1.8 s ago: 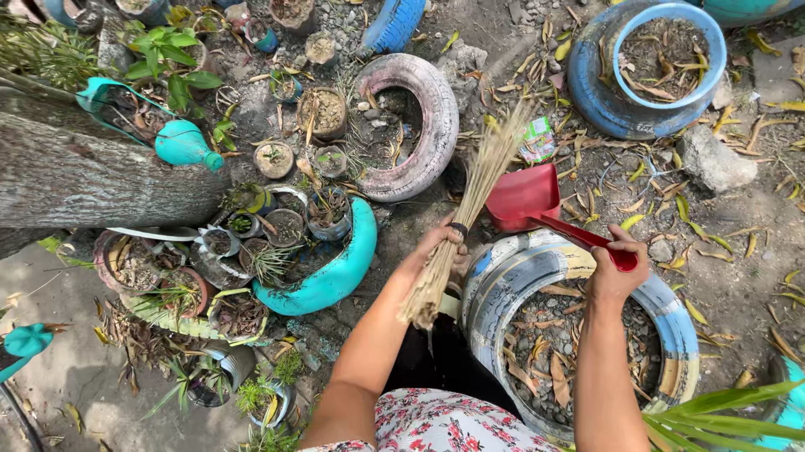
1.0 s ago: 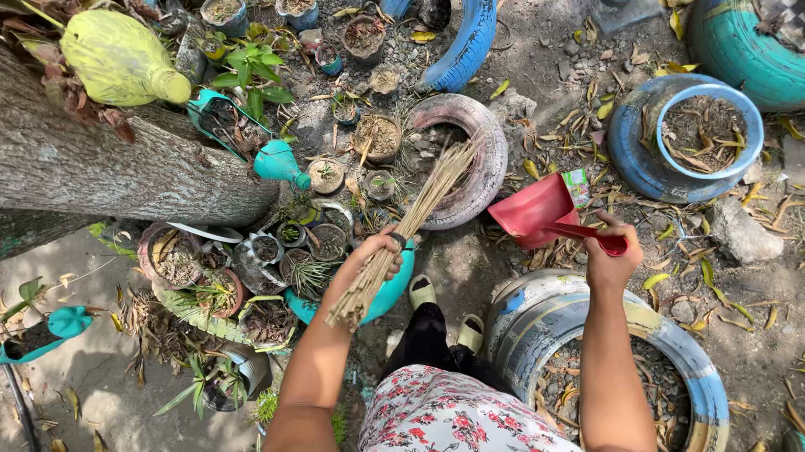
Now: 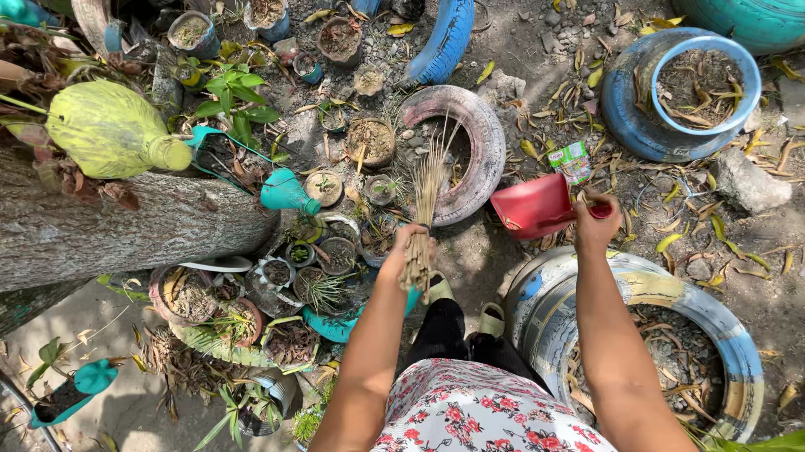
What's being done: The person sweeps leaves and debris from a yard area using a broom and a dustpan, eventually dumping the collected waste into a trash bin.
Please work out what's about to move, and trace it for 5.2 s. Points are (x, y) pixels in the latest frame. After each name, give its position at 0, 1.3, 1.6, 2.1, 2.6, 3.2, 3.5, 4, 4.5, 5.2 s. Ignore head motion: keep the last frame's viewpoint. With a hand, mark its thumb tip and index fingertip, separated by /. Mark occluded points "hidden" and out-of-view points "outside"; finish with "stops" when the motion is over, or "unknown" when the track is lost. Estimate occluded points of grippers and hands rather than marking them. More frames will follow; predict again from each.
straw stick broom: (424, 216) (541, 289) (567, 307) (560, 301) (546, 289) (604, 244) (606, 231) (607, 225) (614, 184) (612, 148)
red long-handled dustpan: (537, 210) (703, 248) (709, 258) (681, 261) (715, 257) (737, 250) (794, 237) (795, 201) (767, 179) (668, 142)
left hand: (422, 226)/(424, 234) (554, 313)/(539, 286) (563, 329)/(552, 292) (571, 310)/(568, 297) (556, 299)/(557, 278) (610, 241)/(610, 241) (610, 235)/(609, 237) (606, 227)/(606, 224) (621, 197)/(606, 173) (634, 153)/(631, 157)
right hand: (576, 202)/(589, 197) (762, 284)/(778, 298) (781, 310)/(796, 326) (733, 312)/(749, 325) (763, 318)/(782, 335) (803, 328)/outside outside outside outside (746, 160)/(765, 164)

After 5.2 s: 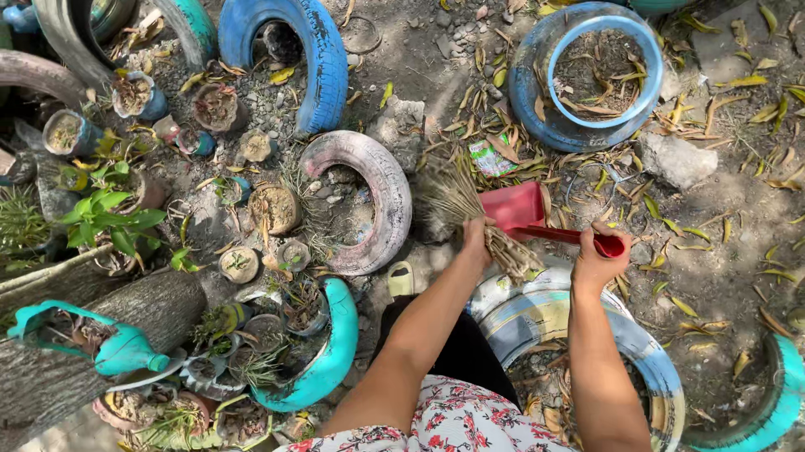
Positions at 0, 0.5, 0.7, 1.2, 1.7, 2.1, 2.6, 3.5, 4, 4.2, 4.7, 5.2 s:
straw stick broom: (470, 218) (485, 237) (469, 244) (471, 239) (459, 208) (460, 214) (498, 212) (456, 163) (478, 205) (450, 193) (463, 218) (482, 204)
red long-handled dustpan: (516, 213) (533, 208) (525, 206) (507, 207) (513, 203) (559, 210) (623, 234) (590, 195) (596, 190) (583, 186) (574, 192) (571, 193)
green snack wrapper: (492, 156) (492, 156) (492, 156) (492, 156) (492, 156) (492, 156) (551, 140) (650, 131) stops
pile of dry leaves: hidden hidden hidden hidden hidden hidden (511, 171) (558, 156) (567, 151) (535, 154) (535, 154) (568, 167)
left hand: (492, 222)/(492, 224) (506, 244)/(479, 229) (491, 249)/(459, 242) (496, 243)/(477, 236) (471, 224)/(455, 192) (457, 241)/(447, 208) (496, 217)/(499, 212) (447, 181)/(444, 157) (461, 221)/(465, 200) (462, 208)/(452, 195) (480, 228)/(475, 225) (475, 215)/(475, 192)
right hand: (589, 228)/(605, 232) (601, 215)/(617, 218) (605, 208)/(620, 211) (599, 203)/(616, 204) (602, 197)/(619, 197) (630, 212)/(647, 211) (654, 238)/(667, 235) (599, 207)/(614, 195) (612, 207)/(627, 196) (608, 209)/(622, 197) (580, 220)/(591, 204) (607, 217)/(624, 208)

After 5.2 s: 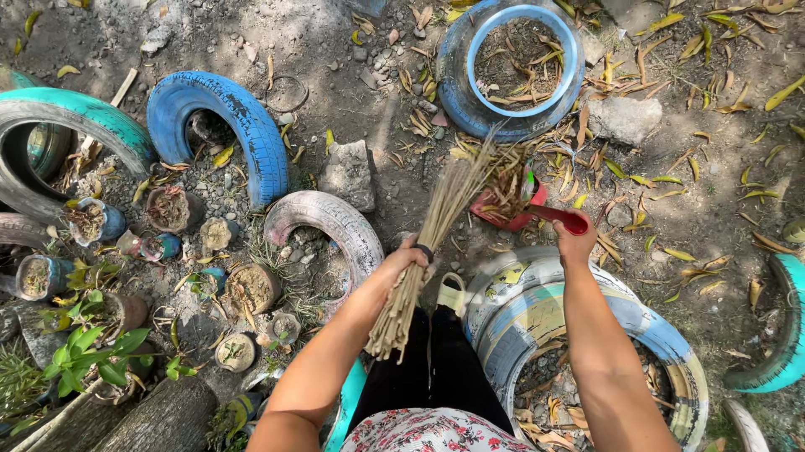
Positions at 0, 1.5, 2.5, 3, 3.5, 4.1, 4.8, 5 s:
straw stick broom: (428, 245) (367, 240) (307, 103) (246, 32) outside outside outside outside
red long-handled dustpan: (513, 205) (475, 217) (370, 13) outside outside outside outside outside
green snack wrapper: (522, 186) (465, 232) (381, 31) outside outside outside outside outside
pile of dry leaves: (501, 182) (469, 192) (371, 27) outside outside outside outside outside
left hand: (422, 261)/(421, 233) (357, 259)/(367, 234) (299, 107)/(311, 111) (236, 44)/(249, 39) outside outside outside outside
right hand: (553, 219)/(567, 206) (545, 237)/(565, 233) outside outside outside outside outside outside

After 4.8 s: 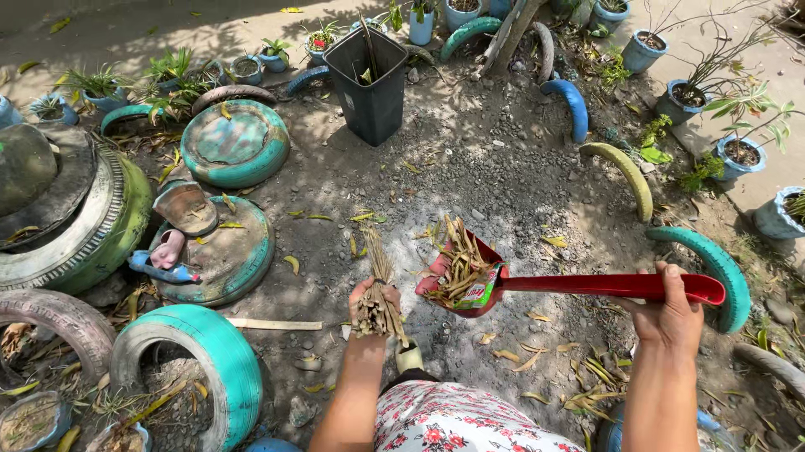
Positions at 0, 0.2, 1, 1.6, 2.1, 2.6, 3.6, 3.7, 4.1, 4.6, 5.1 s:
straw stick broom: (379, 284) (375, 224) (398, 109) (349, 16) (341, 4) outside (331, 27) (320, 16) (318, 10) (330, 24) (336, 20)
red long-handled dustpan: (468, 276) (461, 215) (462, 30) outside outside outside outside outside outside outside outside
green snack wrapper: (475, 293) (469, 225) (471, 38) outside outside (359, 81) stops
pile of dry leaves: (458, 266) (455, 233) (433, 105) (388, 28) (367, 61) (378, 55) (378, 66) stops
left hand: (370, 277)/(378, 289) (362, 221)/(369, 227) (382, 111)/(393, 99) (338, 13)/(345, 10) (331, 4)/outside outside (329, 18)/(329, 17) (311, 2)/(318, 4) outside (323, 7)/(325, 8) outside
right hand: (671, 271)/(670, 271) (660, 210)/(659, 212) outside outside outside outside outside outside outside outside outside

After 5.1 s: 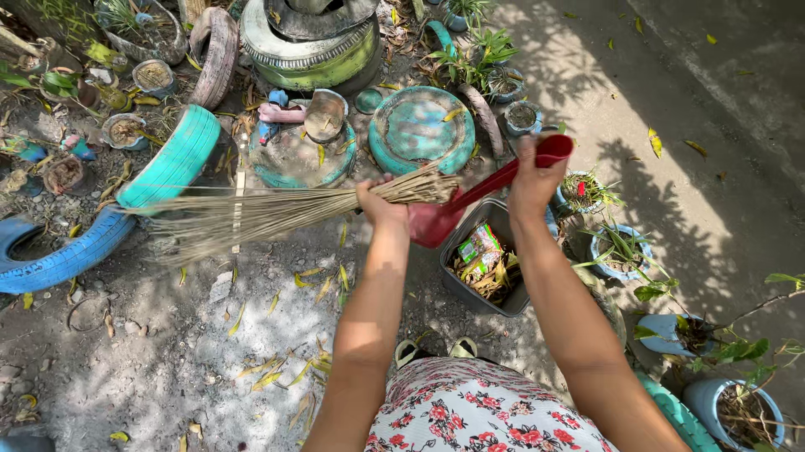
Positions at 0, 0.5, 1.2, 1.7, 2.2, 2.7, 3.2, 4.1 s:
straw stick broom: (330, 201) (365, 208) (371, 217) (353, 244) (331, 264) (348, 340) outside outside
red long-handled dustpan: (434, 220) (402, 188) (352, 172) (317, 229) (327, 248) (360, 334) (304, 446) outside
dark gray trash bin: (491, 260) (491, 260) (491, 260) (491, 260) (501, 257) (487, 240) (448, 260) (203, 271)
green snack wrapper: (479, 251) (479, 251) (479, 251) (479, 251) (479, 251) (479, 239) (445, 266) (185, 285)
pile of dry leaves: (493, 274) (493, 274) (493, 274) (493, 274) (493, 274) (485, 263) (443, 285) (203, 298)
left hand: (373, 177)/(381, 181) (410, 191)/(417, 187) (380, 190)/(404, 187) (401, 201)/(407, 209) (400, 216)/(399, 223) (381, 274)/(387, 280) (303, 356)/(313, 356) outside/(146, 438)
right hand: (503, 143)/(521, 143) (492, 155)/(507, 156) (543, 171)/(561, 174) (535, 179)/(538, 179) (531, 242)/(556, 245) (512, 258)/(512, 262) (459, 263)/(460, 266) (203, 266)/(206, 264)

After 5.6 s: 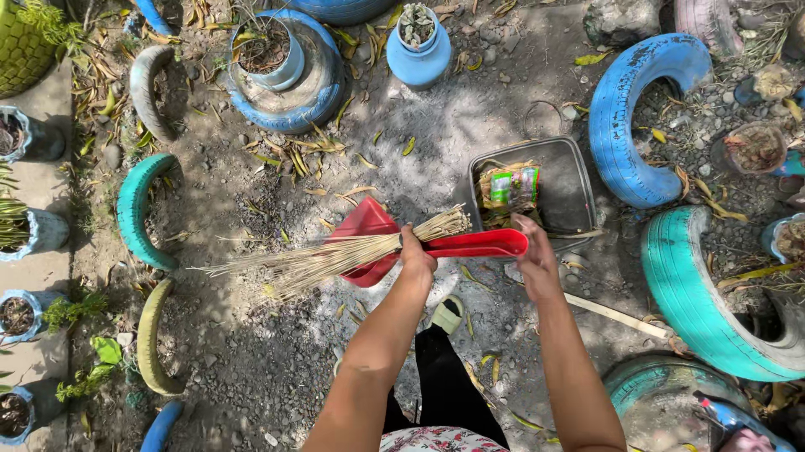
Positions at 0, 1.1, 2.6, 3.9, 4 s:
straw stick broom: (365, 249) (120, 298) outside outside outside
red long-handled dustpan: (370, 244) (141, 300) outside outside outside
left hand: (407, 223)/(416, 229) (130, 301)/(139, 297) outside outside outside
right hand: (512, 264)/(522, 227) (163, 262)/(158, 235) outside outside outside

